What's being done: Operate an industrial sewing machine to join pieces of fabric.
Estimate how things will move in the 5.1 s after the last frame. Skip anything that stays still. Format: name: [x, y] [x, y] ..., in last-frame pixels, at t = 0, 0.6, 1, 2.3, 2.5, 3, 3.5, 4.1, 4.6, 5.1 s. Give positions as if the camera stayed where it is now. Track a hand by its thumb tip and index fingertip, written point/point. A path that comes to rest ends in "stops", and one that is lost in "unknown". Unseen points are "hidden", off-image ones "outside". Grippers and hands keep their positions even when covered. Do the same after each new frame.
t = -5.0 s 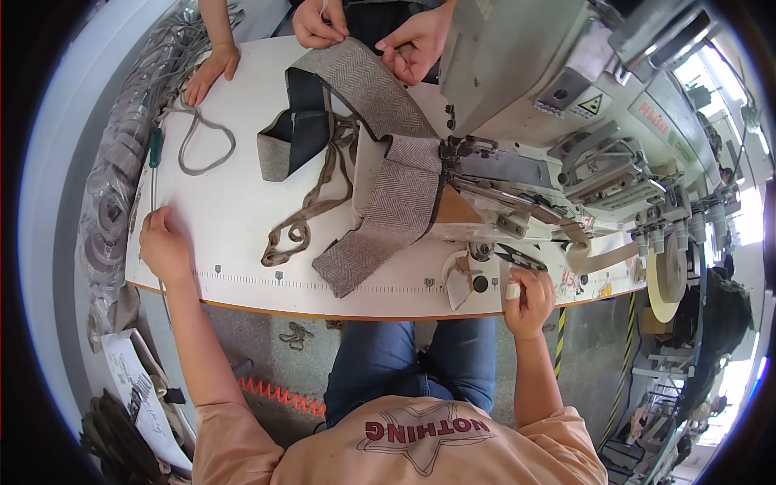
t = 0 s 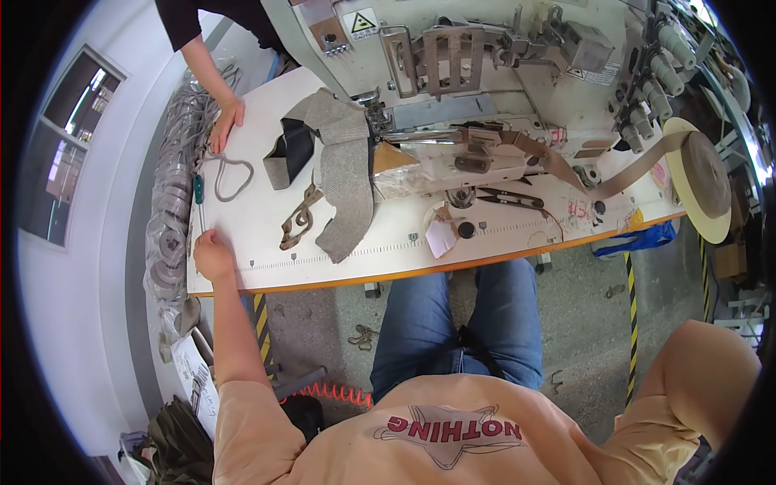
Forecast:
long green-handled screwdriver: [201, 221] [201, 221] [201, 221] [251, 122] [257, 83] outside outside outside outside hidden
left hand: [212, 238]/[213, 232] [217, 233]/[219, 224] [215, 233]/[211, 235] [149, 74]/[172, 43] outside outside outside outside outside outside

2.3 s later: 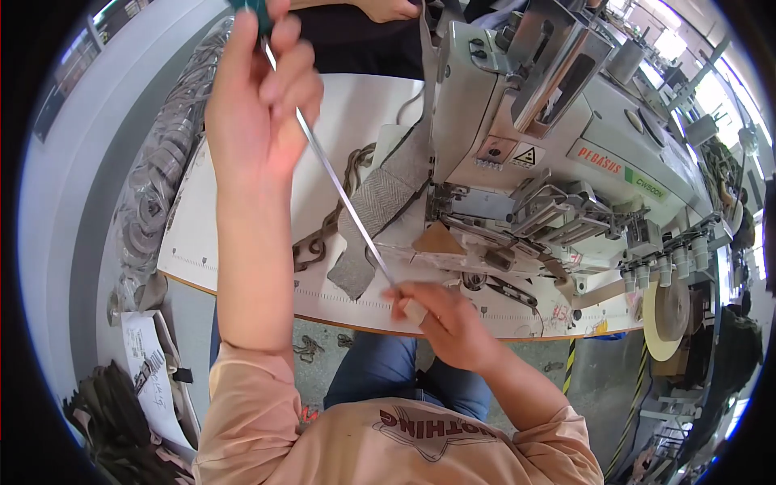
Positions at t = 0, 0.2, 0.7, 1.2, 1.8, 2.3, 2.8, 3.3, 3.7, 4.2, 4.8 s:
long green-handled screwdriver: [313, 143] [326, 93] [435, 15] [449, 16] [467, 24] [470, 28] hidden hidden hidden hidden hidden
left hand: [225, 26]/[277, 4] outside outside [456, 24]/[458, 26] [461, 18]/[478, 29] [457, 30]/[475, 41] [459, 32]/[478, 44] [485, 42]/[504, 55] [454, 50]/[475, 62] [442, 60]/[465, 70] [431, 64]/[455, 74]
right hand: [413, 309]/[401, 297] [470, 266]/[469, 240] [481, 235]/[484, 220] [479, 238]/[482, 224] [481, 239]/[482, 224] [480, 238]/[479, 222] [477, 235]/[479, 218] [485, 240]/[480, 224] [490, 242]/[478, 223] [484, 241]/[478, 224] [481, 239]/[480, 224]

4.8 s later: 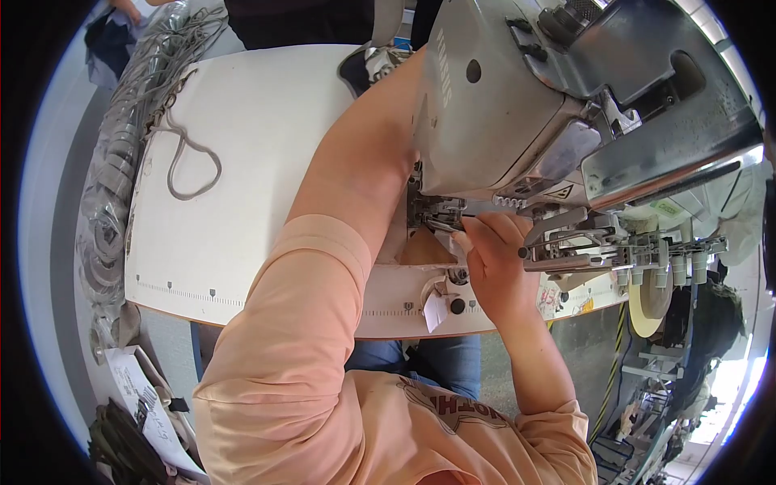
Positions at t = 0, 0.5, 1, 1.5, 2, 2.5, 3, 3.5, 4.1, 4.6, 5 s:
long green-handled screwdriver: hidden hidden hidden hidden hidden hidden hidden hidden outside hidden [150, 291]
left hand: [408, 32]/[436, 43] [409, 35]/[436, 46] [404, 38]/[433, 48] [404, 39]/[433, 50] [401, 39]/[430, 50] [398, 39]/[429, 50] [399, 37]/[429, 48] [401, 31]/[430, 42] outside/[456, 6] unknown

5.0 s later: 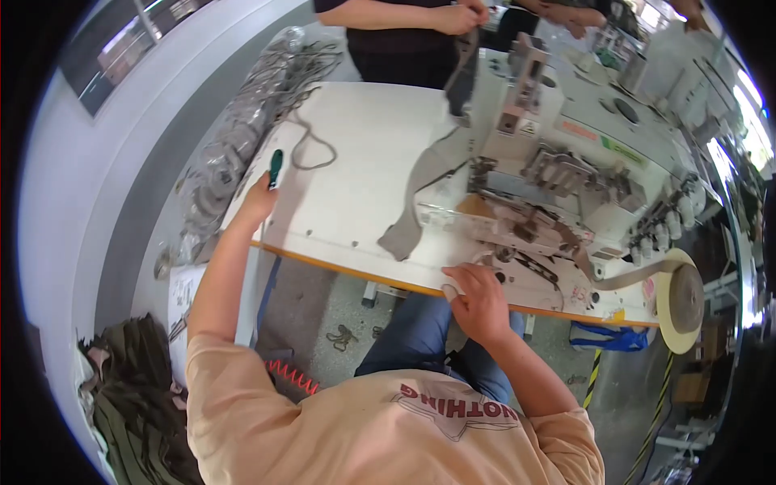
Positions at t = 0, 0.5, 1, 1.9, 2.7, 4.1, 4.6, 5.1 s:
long green-handled screwdriver: [269, 200] [269, 176] stops
grey and black fabric strip: [446, 148] [446, 148] [451, 138] [437, 124] [429, 134] [386, 153] [356, 153] [380, 155]
black thread snips: [537, 267] [537, 267] [532, 268] [492, 266] [443, 194] [439, 194] [418, 214] [414, 214]
left hand: [269, 191]/[268, 172] [307, 154]/[309, 139] [462, 160]/[466, 157] [444, 139]/[444, 137] [414, 139]/[420, 142] [383, 188]/[387, 173] [382, 191]/[393, 179] [386, 201]/[397, 186]
right hand: [449, 291]/[447, 273] [511, 314]/[506, 293] [538, 287]/[535, 267] [505, 252]/[476, 266] [451, 180]/[428, 185] [420, 194]/[422, 179] [425, 218]/[401, 225] [421, 224]/[396, 231]

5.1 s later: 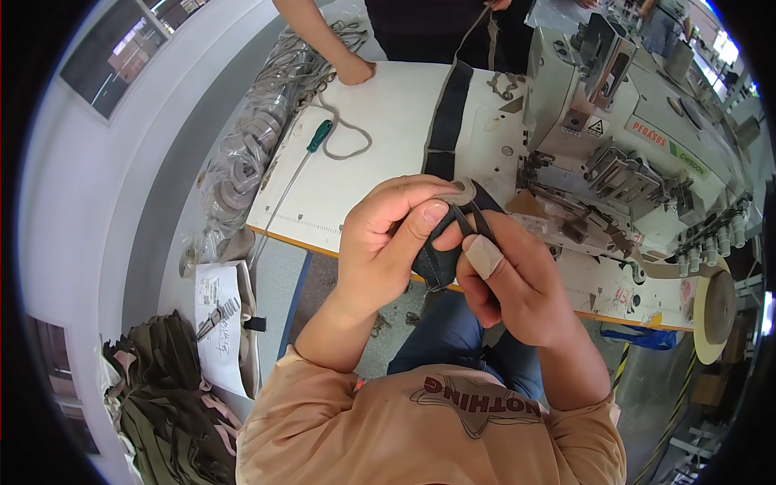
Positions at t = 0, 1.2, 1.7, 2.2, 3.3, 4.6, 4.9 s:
grey and black fabric strip: [446, 176] [445, 179] hidden hidden [452, 176] [371, 215] [372, 222]
black thread snips: [479, 240] [487, 264] [490, 267] [488, 266] [496, 263] [698, 442] [649, 420]
left hand: [437, 209]/[450, 191] [444, 220]/[460, 207] unknown
right hand: [479, 240]/[448, 245] [511, 233]/[449, 257] [513, 234]/[450, 261] [510, 230]/[448, 257] [483, 260]/[465, 251] [705, 435]/[709, 431] [672, 413]/[679, 408]

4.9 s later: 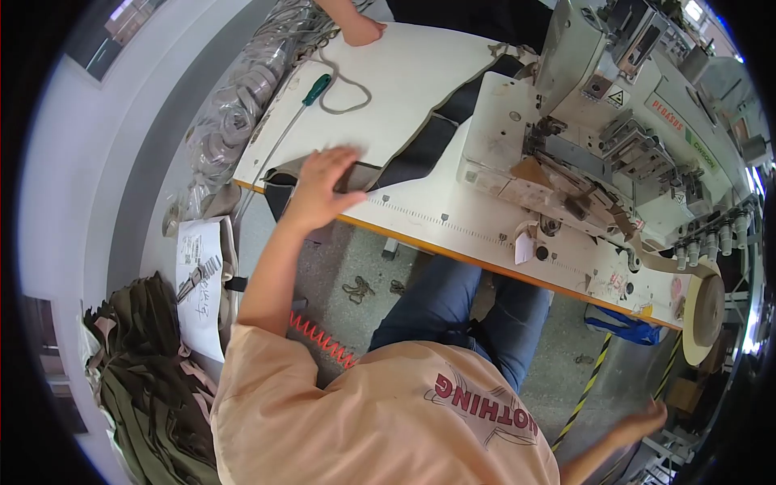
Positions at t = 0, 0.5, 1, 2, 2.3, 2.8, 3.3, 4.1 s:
grey and black fabric strip: [364, 179] [410, 204] [284, 133] [326, 184] [280, 141] [284, 123] [261, 134] [479, 320]
black thread snips: [635, 410] [415, 249] [448, 266] [519, 303] [534, 319] [552, 338] [472, 276] [485, 336]
left hand: [358, 186]/[356, 161] [383, 217]/[388, 205] [277, 121]/[275, 122] [333, 179]/[340, 167] [283, 134]/[285, 125] [273, 109]/[287, 99] [220, 87]/[236, 69] [457, 361]/[478, 349]
right hand: [655, 407]/[661, 403] [424, 228]/[405, 229] [633, 423]/[643, 407] [516, 285]/[513, 293] [629, 402]/[635, 389] [559, 327]/[555, 310] [462, 268]/[448, 282] [475, 322]/[450, 314]

